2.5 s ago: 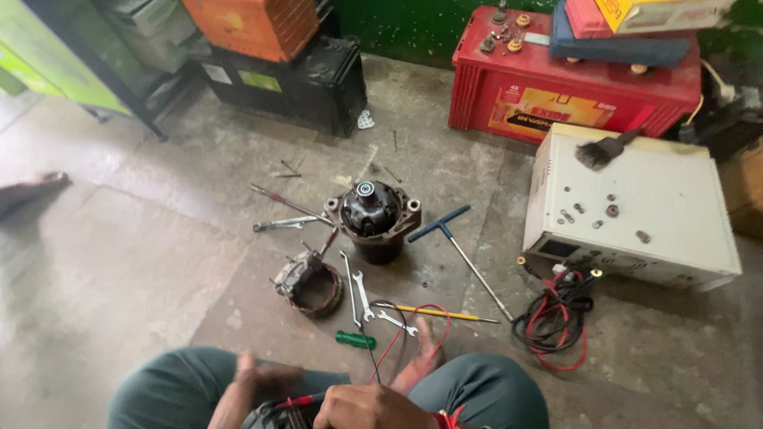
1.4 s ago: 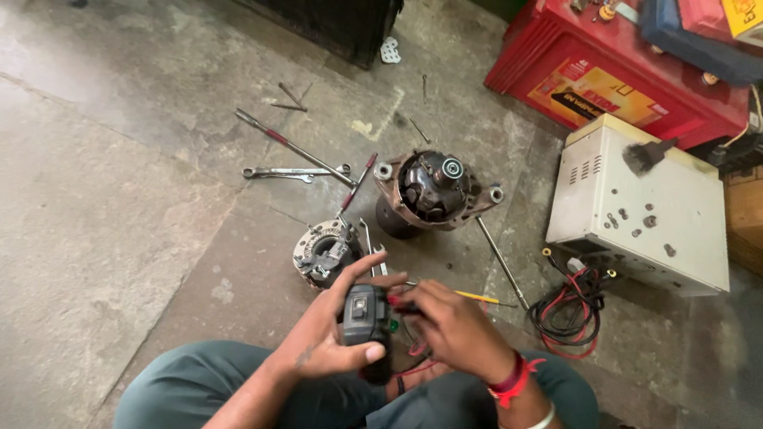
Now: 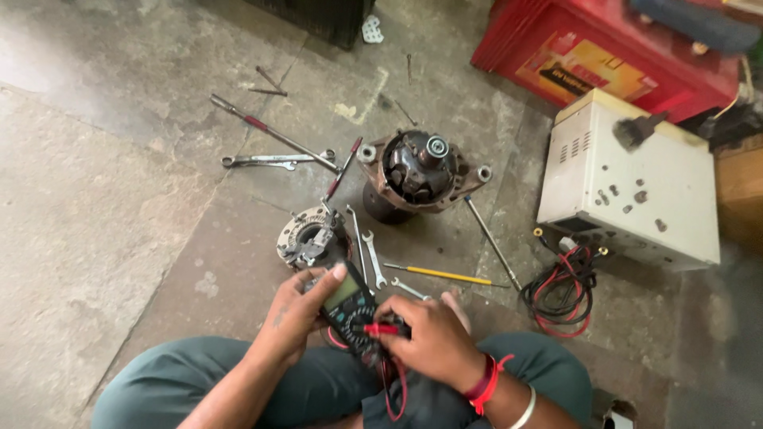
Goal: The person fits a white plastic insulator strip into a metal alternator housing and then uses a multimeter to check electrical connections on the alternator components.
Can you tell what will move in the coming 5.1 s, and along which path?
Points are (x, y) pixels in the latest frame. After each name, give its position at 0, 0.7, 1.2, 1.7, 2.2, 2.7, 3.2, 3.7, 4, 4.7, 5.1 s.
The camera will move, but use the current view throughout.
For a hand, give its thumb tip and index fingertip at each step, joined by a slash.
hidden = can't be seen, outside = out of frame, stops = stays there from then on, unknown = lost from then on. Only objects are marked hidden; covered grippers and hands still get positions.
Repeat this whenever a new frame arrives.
black digital multimeter: (354, 315) (346, 290) (332, 305) (329, 334) (330, 379) (320, 427) outside outside (286, 381) (234, 276) (235, 274)
red test probe with lead: (381, 329) (369, 309) (352, 332) (334, 369) (329, 427) outside outside outside (359, 365) (349, 343) (357, 346)
black test probe with lead: (392, 324) hidden hidden (350, 363) (342, 416) outside outside (355, 403) (373, 363) (364, 341) (374, 345)
left hand: (337, 272)/(341, 277) (336, 275)/(326, 260) (319, 265)/(318, 256) (328, 278)/(329, 275) (356, 315)/(353, 313) (369, 369)/(383, 370) (376, 372)/(377, 375) (379, 366)/(375, 372) (310, 329)/(325, 308) (236, 246)/(224, 240) (234, 239)/(219, 235)
right hand: (374, 335)/(382, 318) (367, 318)/(381, 305) (356, 331)/(356, 307) (342, 351)/(343, 332) (333, 398)/(323, 385) outside outside outside (344, 359)/(331, 340) (352, 355)/(343, 331) (375, 357)/(377, 342)

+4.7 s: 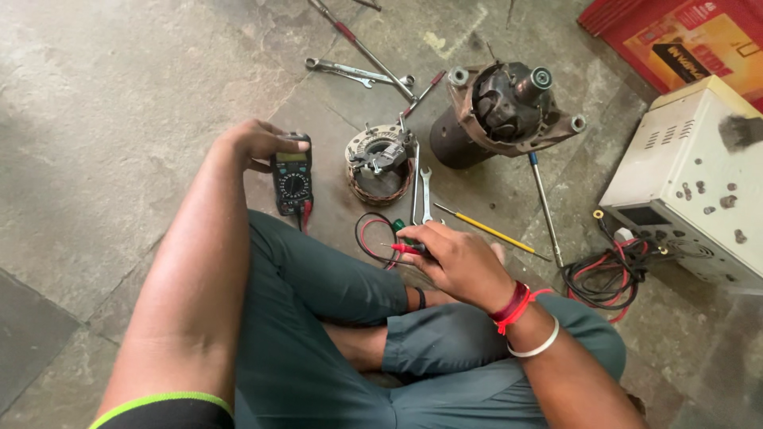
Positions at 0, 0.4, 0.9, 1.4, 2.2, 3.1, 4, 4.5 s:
red test probe with lead: (407, 249) (397, 266) (413, 208) (303, 131) (326, 136) (352, 169) (344, 157) (343, 168)
black test probe with lead: (421, 250) (413, 270) (429, 225) (496, 137) (437, 159) (412, 170) (406, 155) (398, 168)
left hand: (303, 147)/(289, 141) (302, 141)/(286, 135) (404, 222)/(418, 219) (297, 133)/(310, 115) (334, 140)/(339, 132) (360, 151)/(358, 149) (348, 154)/(348, 140) (356, 150)/(347, 149)
right hand: (406, 260)/(403, 236) (411, 280)/(416, 269) (415, 234)/(412, 224) (492, 136)/(484, 106) (438, 166)/(425, 151) (406, 179)/(401, 166) (406, 165)/(402, 148) (396, 179)/(388, 160)

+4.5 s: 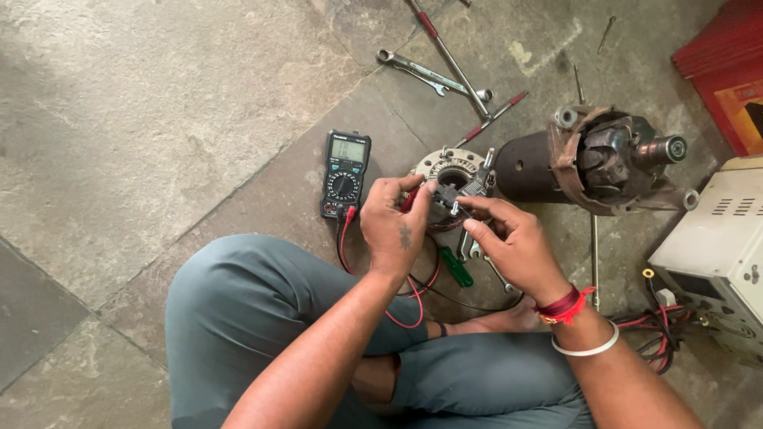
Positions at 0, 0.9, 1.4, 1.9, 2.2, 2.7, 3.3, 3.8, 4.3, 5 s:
red test probe with lead: (410, 199) (451, 234) (459, 238) (481, 214) (471, 215) (470, 222) (478, 220) (514, 185) (517, 185) (510, 180)
black test probe with lead: (471, 213) (472, 236) (438, 247) (406, 164) (413, 167) (429, 189) (431, 194) (427, 150) (442, 149) (441, 146)
left hand: (430, 185)/(418, 178) (454, 225)/(456, 215) (435, 233)/(440, 222) (417, 170)/(424, 159) (423, 177)/(423, 168) (434, 191)/(431, 183) (434, 189)/(429, 191) (438, 158)/(443, 151) (454, 156)/(450, 149) (456, 155)/(448, 148)
right hand: (467, 226)/(460, 201) (465, 238)/(461, 223) (453, 254)/(442, 242) (482, 227)/(473, 195) (471, 226)/(460, 197) (463, 229)/(459, 212) (466, 225)/(464, 212) (516, 193)/(511, 173) (507, 182)/(505, 163) (505, 183)/(500, 165)

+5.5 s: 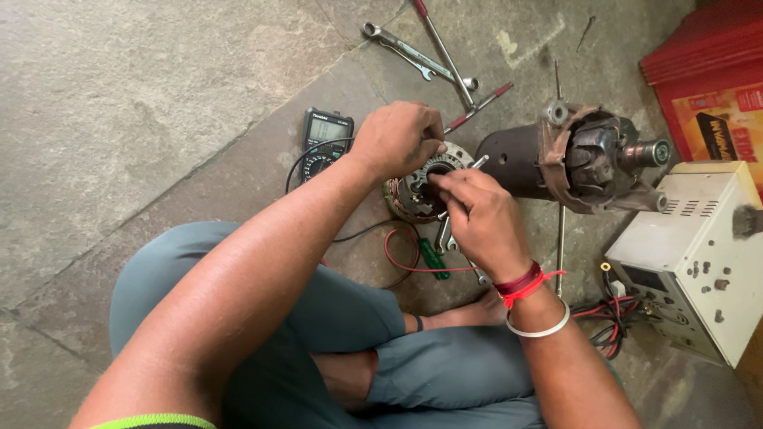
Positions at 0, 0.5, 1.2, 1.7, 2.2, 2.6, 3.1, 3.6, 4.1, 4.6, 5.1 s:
red test probe with lead: (444, 189) (441, 192) (488, 180) (498, 176) (462, 209) (464, 210) (492, 194) (499, 176) stops
black test probe with lead: (427, 138) (430, 136) (430, 139) (429, 139) (427, 138) (430, 139) (431, 137) (430, 138) (398, 153) (414, 190) (415, 190)
left hand: (441, 149)/(435, 140) (442, 147)/(434, 139) (441, 149)/(434, 141) (441, 148)/(434, 140) (440, 149)/(433, 141) (441, 149)/(434, 141) (441, 148)/(435, 141) (440, 148)/(435, 142) (400, 160)/(406, 159) (427, 195)/(413, 186) (427, 192)/(414, 190)
right hand: (448, 195)/(434, 178) (446, 199)/(430, 183) (481, 181)/(474, 160) (501, 180)/(495, 164) (464, 218)/(453, 204) (451, 223)/(450, 209) (480, 198)/(479, 185) (489, 175)/(491, 159) (494, 180)/(493, 160) (492, 175)/(492, 156) (488, 168)/(493, 159)

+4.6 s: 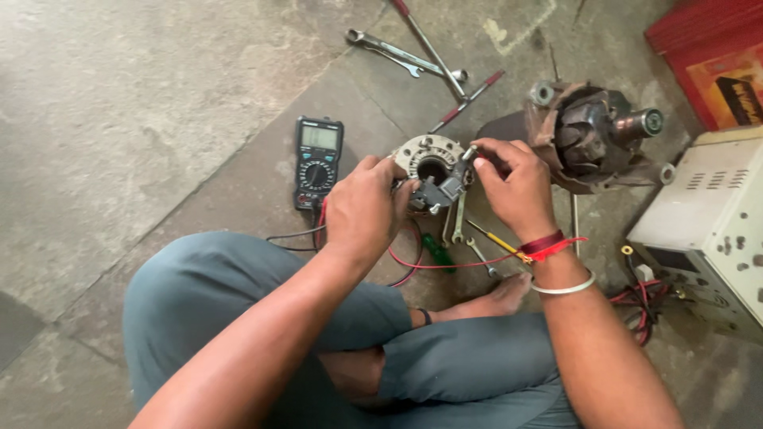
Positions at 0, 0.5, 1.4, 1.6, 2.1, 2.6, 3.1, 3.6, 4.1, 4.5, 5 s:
red test probe with lead: (488, 158) (488, 161) (482, 154) (484, 155) (484, 158) (487, 162) (458, 176) (457, 187) (405, 152) (382, 134) (392, 133)
black test probe with lead: (399, 184) (400, 184) (411, 135) (411, 135) (418, 195) (425, 197) (442, 191) (460, 176) (497, 181) (492, 160) (488, 152)
left hand: (412, 187)/(399, 180) (413, 184)/(401, 184) (423, 135)/(422, 133) (425, 133)/(420, 133) (431, 206)/(430, 200) (436, 209)/(430, 205) (450, 171)/(455, 158) (450, 169)/(465, 150) (401, 112)/(415, 97) (390, 131)/(406, 114) (405, 131)/(410, 119)
right hand: (480, 162)/(478, 143) (476, 155)/(480, 146) (473, 148)/(476, 139) (474, 150)/(478, 139) (474, 154)/(478, 144) (474, 155)/(477, 145) (465, 182)/(465, 169) (479, 182)/(474, 179) (503, 171)/(501, 158) (478, 159)/(480, 147) (481, 156)/(479, 136)

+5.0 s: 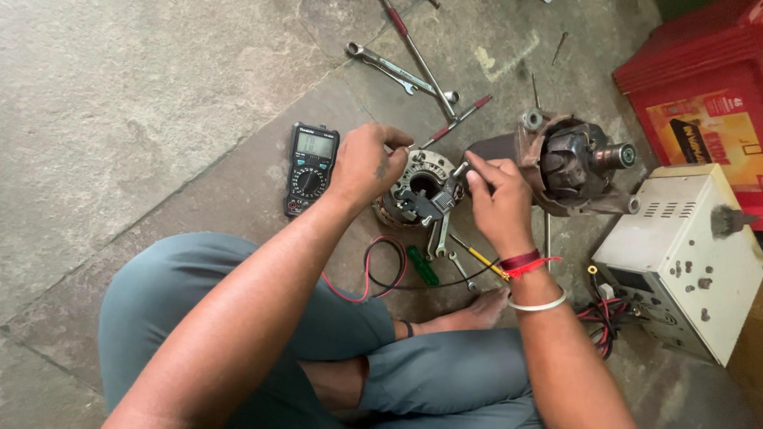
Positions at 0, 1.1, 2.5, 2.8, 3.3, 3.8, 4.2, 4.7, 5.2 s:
red test probe with lead: (391, 150) (408, 154) (393, 172) (392, 189) (391, 188) (395, 190) (395, 190) (413, 204) (425, 212)
left hand: (404, 150)/(409, 138) (418, 158)/(419, 152) (392, 186)/(402, 182) (401, 194)/(400, 192) (407, 193)/(399, 190) (401, 198)/(399, 185) (404, 196)/(400, 183) (418, 206)/(421, 204) (431, 218)/(432, 216)

